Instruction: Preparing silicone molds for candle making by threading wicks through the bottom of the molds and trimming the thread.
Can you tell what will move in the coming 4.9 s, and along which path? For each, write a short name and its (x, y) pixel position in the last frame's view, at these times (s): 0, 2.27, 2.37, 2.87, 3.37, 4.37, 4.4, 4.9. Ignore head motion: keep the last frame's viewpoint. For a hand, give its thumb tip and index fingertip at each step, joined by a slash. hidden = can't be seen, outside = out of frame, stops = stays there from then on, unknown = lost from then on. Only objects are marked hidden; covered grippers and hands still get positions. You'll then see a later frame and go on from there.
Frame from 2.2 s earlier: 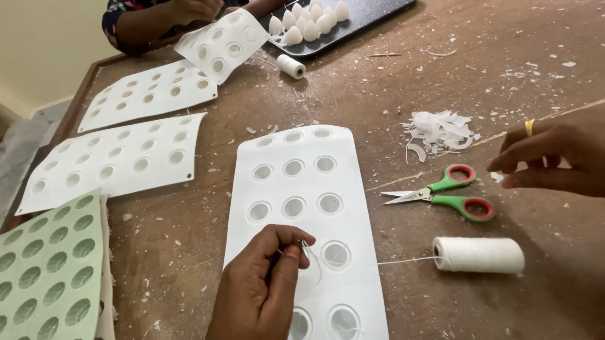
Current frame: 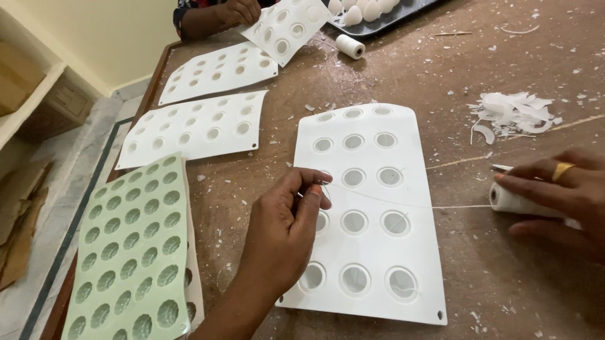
green-handled scissors: (504, 168) (503, 293) (466, 296) (394, 283) (394, 277) (390, 270) (391, 270) (404, 268)
long metal needle: (320, 183) (310, 190) (310, 190) (311, 205) (310, 206) (307, 209) stops
left hand: (317, 191)/(329, 186) (307, 194)/(321, 190) (307, 195)/(321, 190) (306, 207)/(320, 204) (306, 209)/(320, 208) (303, 211)/(319, 212) stops
right hand: (544, 208)/(524, 165) (562, 332)/(520, 293) outside/(484, 302) (417, 328)/(392, 295) (426, 310)/(397, 288) (417, 303)/(399, 285) (415, 303)/(401, 285) (444, 290)/(415, 277)

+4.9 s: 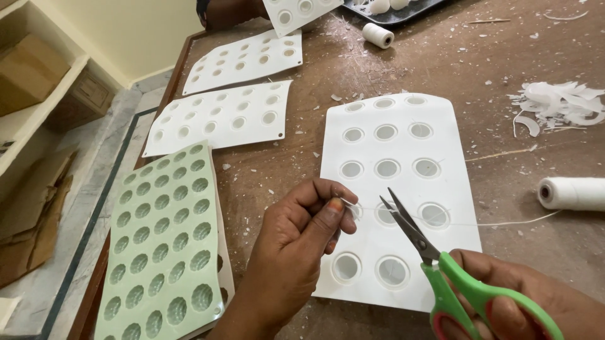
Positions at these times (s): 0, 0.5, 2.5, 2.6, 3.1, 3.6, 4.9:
long metal needle: (344, 200) (353, 209) (353, 235) (351, 233) (350, 234) (358, 234) (372, 213)
short piece of wick thread: hidden hidden (373, 253) (367, 253) (364, 254) (371, 252) (388, 220)
left hand: (341, 201)/(356, 205) (348, 211)/(364, 212) (351, 237)/(365, 240) (347, 236)/(362, 238) (348, 239)/(364, 239) (353, 236)/(367, 235) (373, 218)/(378, 205)
right hand: (486, 290)/(446, 275) (469, 285)/(434, 275) unknown

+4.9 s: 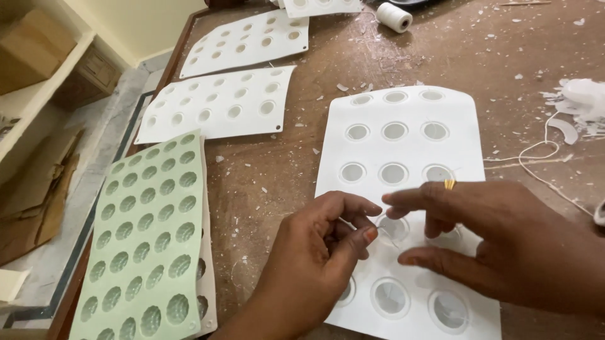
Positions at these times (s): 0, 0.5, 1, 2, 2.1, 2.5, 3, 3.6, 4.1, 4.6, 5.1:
long metal needle: (371, 228) (377, 236) (373, 240) (384, 230) (389, 229) (394, 231) (390, 231) (388, 238) (375, 245) (397, 222) (401, 303)
white silicone mold: (401, 206) (401, 206) (401, 206) (401, 206) (401, 206) (401, 206) (401, 206) (401, 206) (401, 206) (397, 205) (402, 174)
short piece of wick thread: (388, 237) (396, 214) (396, 220) (395, 232) (406, 241) (410, 248) (399, 238) (414, 251) (424, 260) (426, 271) (428, 285)
left hand: (372, 234)/(379, 218) (384, 240)/(377, 209) (387, 243)/(373, 207) (377, 235)/(381, 233) (380, 236)/(385, 233) (384, 238)/(389, 233) (381, 237)/(386, 230) (385, 246)/(376, 222) (349, 250)/(340, 229) (346, 311)/(353, 288) (355, 228)/(359, 217)
right hand: (415, 265)/(390, 195) (414, 256)/(398, 228) (408, 255)/(401, 236) (418, 229)/(391, 213) (413, 242)/(389, 224) (416, 252)/(413, 245) (418, 247)/(416, 241) (417, 256)/(400, 240) (423, 240)/(422, 240) (463, 212)/(457, 215) (447, 281)/(409, 248)

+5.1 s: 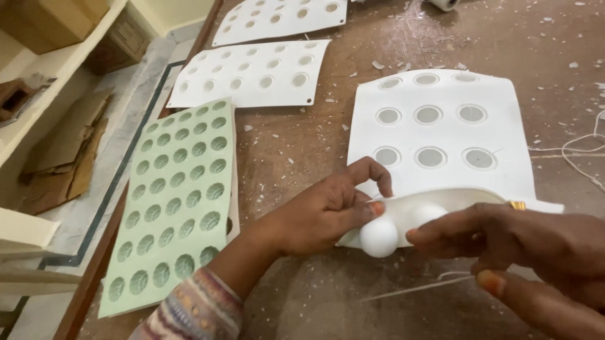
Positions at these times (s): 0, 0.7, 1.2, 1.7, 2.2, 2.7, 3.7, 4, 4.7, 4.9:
long metal needle: (423, 288) (457, 207) (448, 233) (443, 233) (409, 238) hidden hidden hidden (446, 234) (448, 230)
white silicone mold: (437, 161) (424, 154) (433, 158) (433, 159) (432, 161) (430, 163) (432, 162) (430, 163) (435, 180) (438, 181)
short piece of wick thread: (454, 274) hidden hidden hidden hidden hidden hidden (437, 275) (417, 312) (424, 311)
left hand: (383, 210)/(387, 200) (384, 246)/(397, 201) (385, 247)/(402, 205) (387, 247)/(402, 206) (399, 251)/(404, 209) (403, 255)/(407, 208) (410, 261)/(408, 202) (409, 260)/(413, 190) (434, 274)/(461, 265) (434, 271)/(457, 255)
right hand: (474, 272)/(437, 236) (499, 195)/(471, 186) (502, 226)/(481, 233) (485, 247)/(461, 244) (454, 275)/(475, 272) (435, 272)/(435, 257) (421, 269)/(420, 260) (446, 292)/(434, 229) (455, 243)/(437, 243) (452, 247)/(443, 244)

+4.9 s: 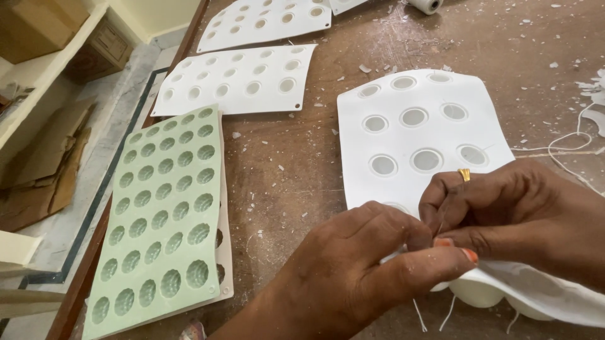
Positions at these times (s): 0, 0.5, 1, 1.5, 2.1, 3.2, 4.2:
long metal needle: (440, 229) (432, 181) (425, 175) (427, 171) (434, 179) (451, 165) (463, 125)
white silicone mold: (430, 179) (426, 180) (421, 180) (421, 181) (426, 179) (425, 202) (429, 197)
short piece of wick thread: (419, 315) (422, 275) (401, 276) hidden hidden (404, 275) (416, 276)
left hand: (429, 274)/(454, 258) (412, 273)/(419, 222) (394, 259)/(402, 231) (390, 255)/(409, 231) (391, 267)/(412, 243) (378, 254)/(375, 216) (367, 206)/(365, 182)
right hand: (445, 247)/(435, 244) (433, 190)/(423, 205) (412, 215)/(418, 229) (428, 193)/(416, 207) (429, 195)/(423, 204) (457, 171)/(454, 133) (452, 168)/(459, 117)

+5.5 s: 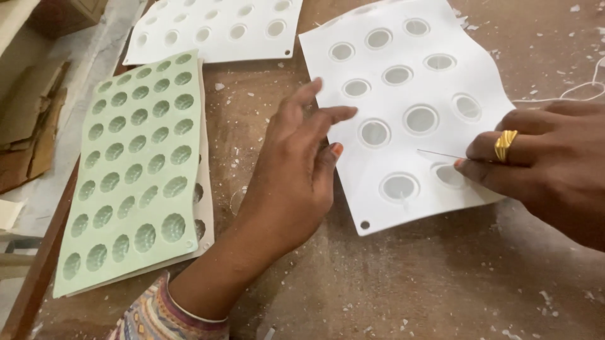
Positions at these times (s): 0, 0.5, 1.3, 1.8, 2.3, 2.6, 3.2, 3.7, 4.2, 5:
long metal needle: (452, 157) (433, 56) outside outside (329, 115) (353, 142) (368, 105) (383, 64) hidden hidden
white silicone mold: (411, 111) (433, 112) outside outside (209, 8) (219, 15) (276, 15) (277, 30) (275, 39) (208, 0)
white silicone mold: (216, 26) (216, 26) (216, 26) outside (267, 32) (279, 47) (303, 46) (303, 46) (306, 48) outside
short piece of wick thread: (405, 201) (442, 217) (355, 37) hidden hidden hidden hidden hidden hidden hidden
left hand: (340, 150)/(351, 121) (360, 165)/(340, 96) outside (148, 12)/outside (199, 32)/(192, 26) (209, 42)/(185, 37) (278, 83)/(237, 55) (282, 68)/(233, 46) (231, 32)/(211, 23) (203, 24)/(196, 24)
right hand: (494, 185)/(458, 165) (472, 109)/(481, 75) outside (268, 23)/outside (352, 138)/(338, 110) (365, 180)/(366, 152) (375, 40)/(362, 73) (379, 113)/(386, 95) (379, 174)/(407, 175) (411, 177)/(423, 177)

